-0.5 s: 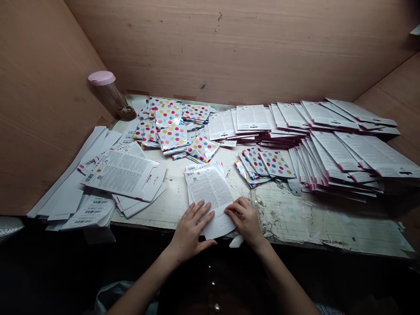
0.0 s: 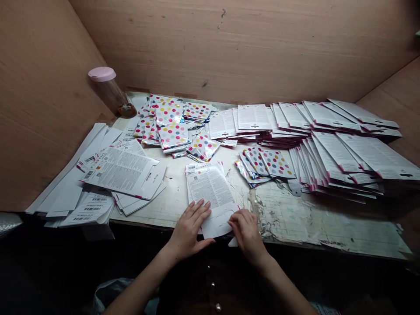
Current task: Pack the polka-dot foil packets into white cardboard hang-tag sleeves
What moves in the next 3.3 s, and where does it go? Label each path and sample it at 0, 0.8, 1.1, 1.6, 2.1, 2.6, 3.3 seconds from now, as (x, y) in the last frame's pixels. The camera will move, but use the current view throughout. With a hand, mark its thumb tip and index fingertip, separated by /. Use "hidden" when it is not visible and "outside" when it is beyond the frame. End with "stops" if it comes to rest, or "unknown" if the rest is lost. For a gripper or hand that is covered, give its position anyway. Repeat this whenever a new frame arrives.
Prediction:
white cardboard hang-tag sleeve: (213, 200) (213, 200) (213, 200) (214, 201) (212, 191) (209, 192) (257, 114)
left hand: (214, 238)/(212, 210) (214, 237)/(213, 211) (214, 238)/(213, 212) (213, 240)/(214, 216) (202, 217)/(205, 211) (201, 211)/(194, 218) (195, 194)/(188, 190)
right hand: (231, 217)/(228, 219) (228, 207)/(227, 211) (228, 207)/(228, 210) (238, 248)/(241, 257) (223, 215)/(218, 214) (208, 226)/(209, 205) (254, 128)/(254, 118)

